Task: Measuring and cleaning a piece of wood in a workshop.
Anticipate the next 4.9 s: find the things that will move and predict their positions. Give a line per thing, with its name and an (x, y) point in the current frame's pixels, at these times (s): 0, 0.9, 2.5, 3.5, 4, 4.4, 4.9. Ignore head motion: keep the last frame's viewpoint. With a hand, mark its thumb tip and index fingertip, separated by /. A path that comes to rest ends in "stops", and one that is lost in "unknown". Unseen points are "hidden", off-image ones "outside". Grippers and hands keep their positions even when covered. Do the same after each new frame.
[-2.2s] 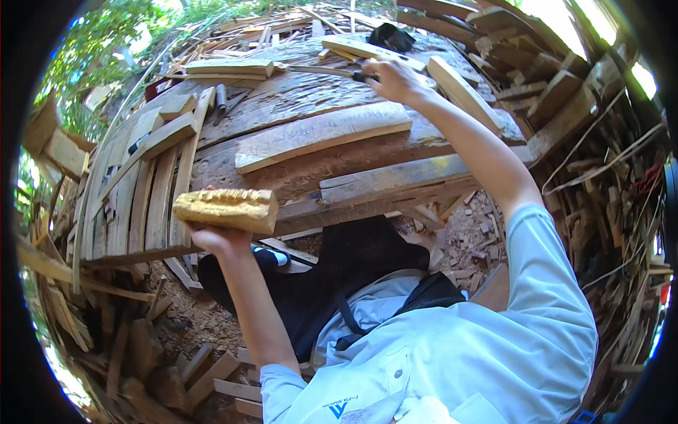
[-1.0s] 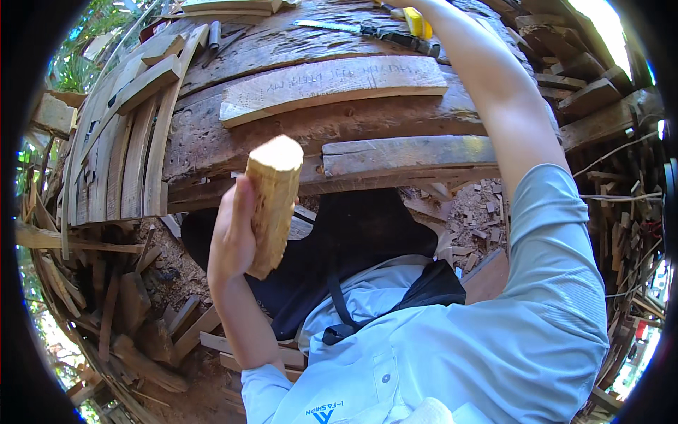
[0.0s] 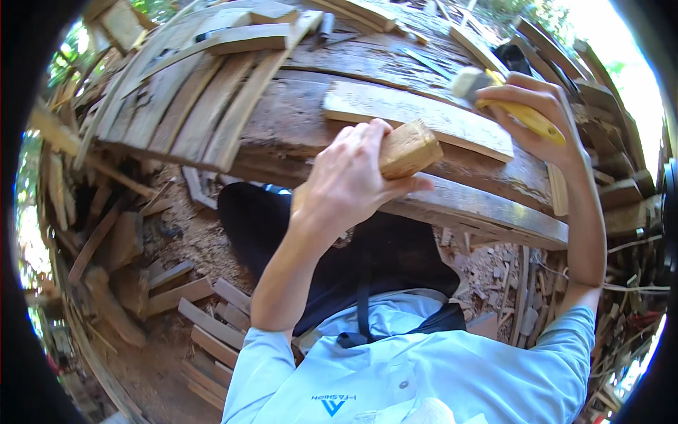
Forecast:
yellowish wooden block: (403, 152) (279, 65) (216, 81) stops
yellow-handled paintbrush: (506, 103) (524, 164) (405, 75) (377, 73) (408, 88) (401, 76) (404, 85)
left hand: (431, 191)/(383, 137) (314, 70)/(290, 43) (327, 99)/(324, 88) (364, 129)/(319, 89) (356, 132)/(322, 89) (348, 135)/(319, 97) (352, 146)/(323, 83)
right hand: (496, 109)/(482, 95) (517, 170)/(519, 156) (399, 78)/(398, 83) (366, 83)/(363, 88) (405, 92)/(401, 93) (396, 77)/(391, 80) (403, 91)/(405, 91)

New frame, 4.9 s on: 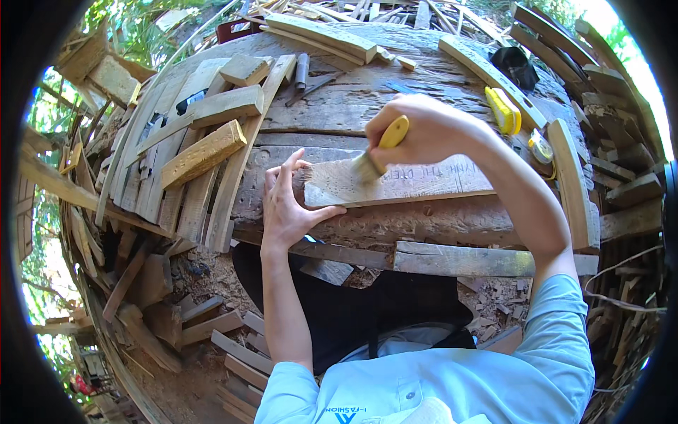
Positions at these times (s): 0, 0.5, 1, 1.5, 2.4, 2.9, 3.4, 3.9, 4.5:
yellow-handled paintbrush: (381, 148) (361, 157) (491, 139) (491, 169) (524, 185) (529, 198) (515, 196) (516, 212) (529, 239)
pale plank with handwriting: (400, 180) (398, 185) (409, 176) (403, 188) (94, 201) (134, 182) (144, 179) (147, 138) (152, 133)
left hand: (342, 213)/(302, 150) (342, 209)/(308, 160) (343, 208)/(308, 160) (351, 226)/(306, 181) (96, 244)/(48, 228) (126, 228)/(103, 239) (155, 215)/(137, 241) (144, 165)/(123, 182) (227, 117)/(235, 87)
right hand: (380, 158)/(384, 153) (363, 165)/(367, 161) (484, 146)/(500, 153) (497, 161)/(492, 162) (534, 180)/(529, 172) (534, 192)/(530, 182) (524, 192)/(521, 183) (526, 211)/(523, 202) (527, 244)/(532, 234)

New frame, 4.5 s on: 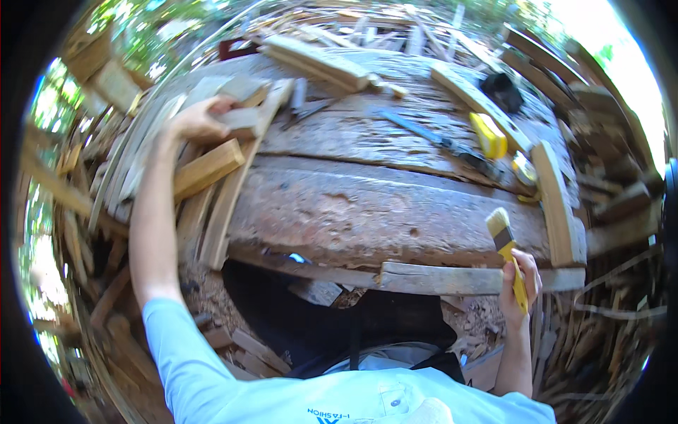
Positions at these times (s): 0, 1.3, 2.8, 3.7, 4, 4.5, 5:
yellow-handled paintbrush: (510, 257) (470, 136) (385, 138) (385, 138) (390, 134) (459, 150) (447, 299)
short gray wooden block: (235, 122) (408, 202) (409, 216) stops
yellow tape measure: (523, 170) (523, 170) (484, 175) (400, 191) (381, 183) (374, 183) (367, 183)
left hand: (223, 137)/(232, 108) (411, 227)/(405, 184) (433, 216)/(420, 173) (385, 206)/(374, 183) (364, 199)/(353, 178) (361, 201)/(351, 183) (357, 201)/(349, 185)
right hand: (510, 262)/(514, 252) (463, 146)/(457, 125) (507, 179)/(482, 150) (443, 165)/(443, 151) (386, 142)/(389, 115) (461, 145)/(447, 137) (431, 308)/(430, 298)

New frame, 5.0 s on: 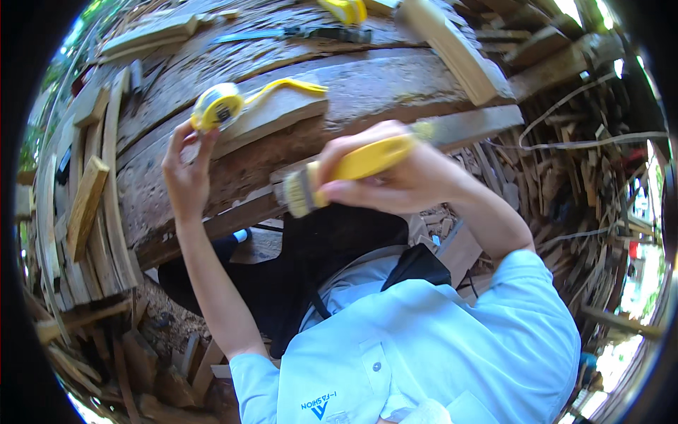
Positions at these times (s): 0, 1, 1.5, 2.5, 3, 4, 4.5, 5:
yellow-handled paintbrush: (339, 173) (530, 126) (545, 149) (481, 109) (431, 105) (402, 120) (377, 163) (530, 146)
left hand: (216, 130)/(204, 121) (210, 132)/(200, 119) (200, 138)/(191, 125) (200, 135)/(191, 123) (206, 133)/(196, 121) (211, 132)/(200, 121) (209, 130)/(200, 119) (199, 132)/(191, 120)
right hand: (333, 196)/(329, 186) (516, 125)/(512, 121) (537, 145)/(536, 142) (476, 113)/(469, 99) (440, 96)/(427, 86) (408, 126)/(395, 116) (379, 165)/(367, 154) (522, 146)/(519, 137)

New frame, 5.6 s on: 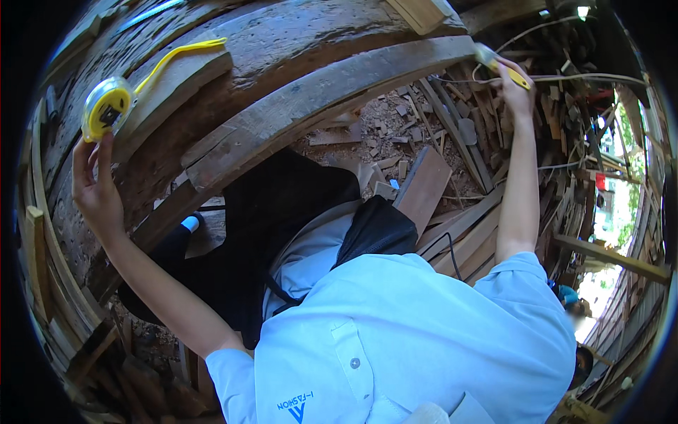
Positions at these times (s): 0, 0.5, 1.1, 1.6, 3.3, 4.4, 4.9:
yellow-handled paintbrush: (502, 67) (280, 172) (267, 154) outside outside stops
yellow tape measure: (108, 109) (110, 102) (108, 106) (124, 114) (235, 8) (247, 12) (247, 8)
left hand: (103, 141)/(96, 131) (109, 134)/(100, 126) (108, 132)/(100, 122) (126, 137)/(109, 132) (100, 143)/(101, 141) (107, 149)/(106, 148) (106, 153)/(104, 144)
right hand: (497, 67)/(492, 63) (302, 173)/(282, 163) (266, 142)/(252, 132) (201, 12)/(191, 9) (236, 18)/(205, 3) (249, 29)/(214, 11) (252, 29)/(213, 11)

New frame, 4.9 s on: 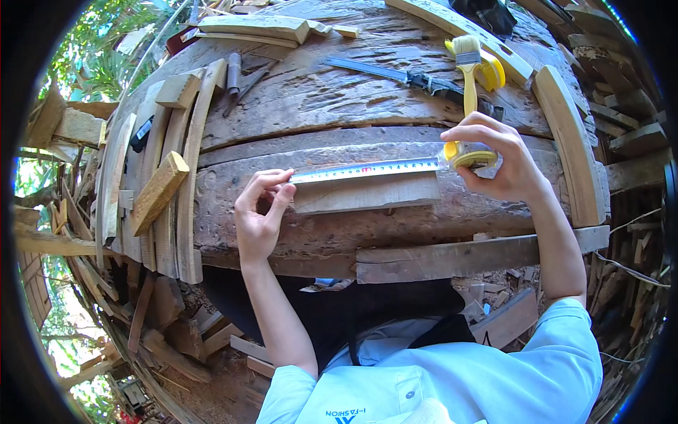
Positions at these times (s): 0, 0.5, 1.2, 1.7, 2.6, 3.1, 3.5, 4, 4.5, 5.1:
right hand: (463, 171)/(443, 141) (470, 165)/(450, 132) (462, 171)/(440, 127) (468, 162)/(448, 116) (470, 158)/(455, 123) (464, 166)/(445, 133) (466, 171)/(446, 139) (461, 171)/(445, 135) (461, 171)/(453, 142) (462, 180)/(453, 155)

